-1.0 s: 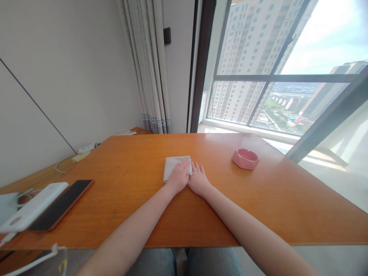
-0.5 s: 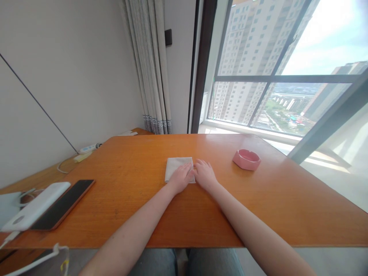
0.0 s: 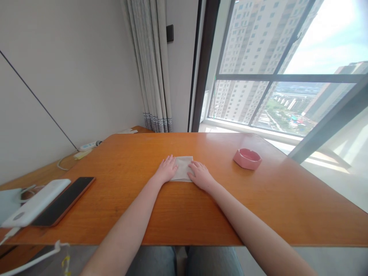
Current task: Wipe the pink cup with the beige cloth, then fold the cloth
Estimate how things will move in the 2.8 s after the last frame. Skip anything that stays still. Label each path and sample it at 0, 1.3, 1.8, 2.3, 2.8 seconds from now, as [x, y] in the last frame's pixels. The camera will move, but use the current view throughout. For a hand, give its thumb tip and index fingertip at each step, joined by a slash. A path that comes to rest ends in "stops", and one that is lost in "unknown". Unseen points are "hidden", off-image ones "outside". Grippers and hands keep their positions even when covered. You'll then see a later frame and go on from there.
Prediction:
beige cloth: [181, 169] [197, 188] [262, 185] [273, 189] [273, 189]
left hand: [177, 166]/[175, 158] [194, 185]/[197, 170] [192, 180]/[193, 171] [190, 178]/[194, 171] [184, 178]/[187, 174]
right hand: [189, 173]/[188, 166] [203, 177]/[203, 176] [274, 180]/[273, 180] [217, 170]/[212, 161] [181, 175]/[173, 169]

